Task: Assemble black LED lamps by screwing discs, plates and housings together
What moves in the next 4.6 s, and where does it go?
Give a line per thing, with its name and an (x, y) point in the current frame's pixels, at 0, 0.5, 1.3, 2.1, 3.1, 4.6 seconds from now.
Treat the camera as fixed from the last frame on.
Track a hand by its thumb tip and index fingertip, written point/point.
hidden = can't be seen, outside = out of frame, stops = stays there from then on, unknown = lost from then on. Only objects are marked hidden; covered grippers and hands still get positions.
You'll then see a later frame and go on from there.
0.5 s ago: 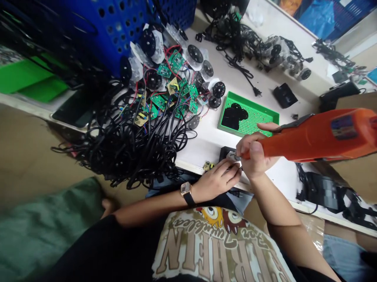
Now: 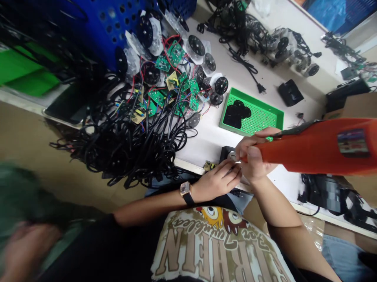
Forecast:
orange electric screwdriver: (318, 147) (312, 139) (330, 146) (340, 128) (360, 150) (310, 141)
white LED plate with wired circuit board: (233, 158) (233, 158) (237, 158) (223, 159) (239, 159) (239, 161)
left hand: (233, 180)/(239, 176) (232, 182)/(240, 173) (242, 158)/(240, 154) (223, 168)/(225, 150) (242, 167)/(249, 165) (265, 148)/(268, 132)
right hand: (246, 148)/(248, 139) (251, 141)/(252, 132) (283, 143)/(285, 132) (283, 140)/(293, 128) (303, 154)/(314, 134) (269, 149)/(275, 144)

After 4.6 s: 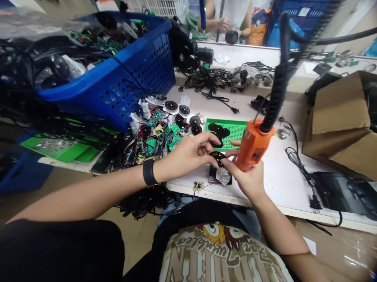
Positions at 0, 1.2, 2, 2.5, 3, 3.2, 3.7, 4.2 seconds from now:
orange electric screwdriver: (252, 145) (243, 108) (275, 108) (269, 137) (263, 169) (275, 172) (289, 178) (287, 177)
white LED plate with wired circuit board: (223, 175) (223, 175) (228, 187) (245, 172) (237, 177) (234, 179) (228, 177) (224, 177)
black perforated disc: (218, 157) (193, 185) (213, 177) (219, 182) (225, 186) (225, 176) (224, 175) (222, 174)
left hand: (219, 160)/(219, 147) (196, 192)/(196, 174) (220, 191)/(220, 168) unknown
right hand: (221, 160)/(229, 154) (222, 113)/(227, 111) (250, 115)/(259, 104) unknown

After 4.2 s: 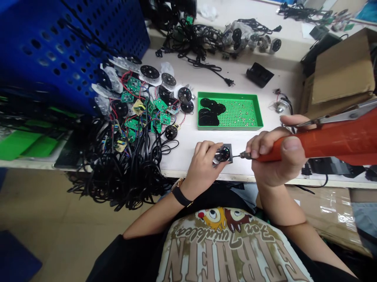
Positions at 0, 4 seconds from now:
orange electric screwdriver: (330, 143) (267, 78)
left hand: (226, 160)/(225, 145) (189, 148)/(201, 117)

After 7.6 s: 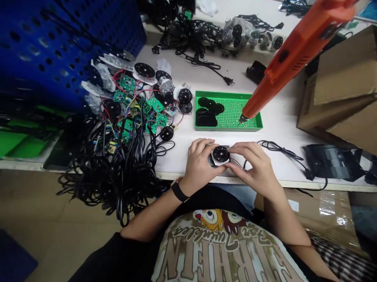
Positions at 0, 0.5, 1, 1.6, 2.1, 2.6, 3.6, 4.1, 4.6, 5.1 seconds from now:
LED plate and black disc assembly with cord: (220, 155) (220, 152) (221, 153) (209, 164) (195, 182) (207, 165) (202, 163) (208, 160) (201, 157) (185, 149)
left hand: (225, 162)/(221, 146) (228, 159)/(220, 146) (236, 162)/(215, 146) (188, 174)/(212, 158) (183, 187)/(202, 178) (208, 184)/(208, 155) (221, 166)/(190, 162) (223, 177)/(198, 150) (213, 176)/(198, 142) (174, 135)/(192, 139)
right hand: (228, 163)/(227, 152) (224, 152)/(226, 143) (229, 149)/(233, 149) (219, 171)/(218, 161) (195, 189)/(199, 177) (210, 173)/(210, 155) (205, 165)/(212, 149) (218, 151)/(216, 145) (218, 152)/(207, 146) (224, 169)/(210, 152)

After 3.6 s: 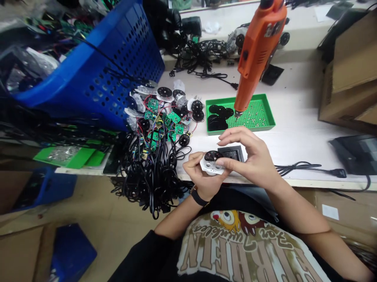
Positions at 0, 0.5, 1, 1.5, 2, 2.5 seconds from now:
LED plate and black disc assembly with cord: (213, 161) (219, 158) (213, 156) (199, 150) (192, 151) hidden
left hand: (232, 164)/(204, 161) (235, 173)/(210, 150) (224, 172)/(210, 143) (189, 139)/(204, 142) (183, 139)/(200, 145) unknown
right hand: (214, 161)/(219, 147) (226, 149)/(223, 143) (227, 151)/(218, 147) (233, 165)/(221, 152) (252, 167)/(241, 152) (275, 188)/(263, 191)

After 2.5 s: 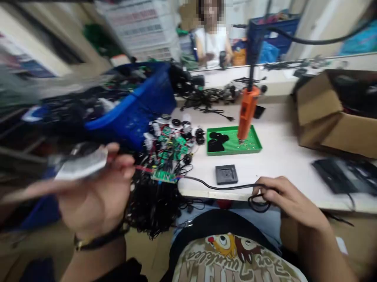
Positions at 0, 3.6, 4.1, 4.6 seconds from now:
left hand: outside/(80, 145) (172, 165)/(175, 165) (176, 171)/(173, 174) (165, 151)/(164, 151)

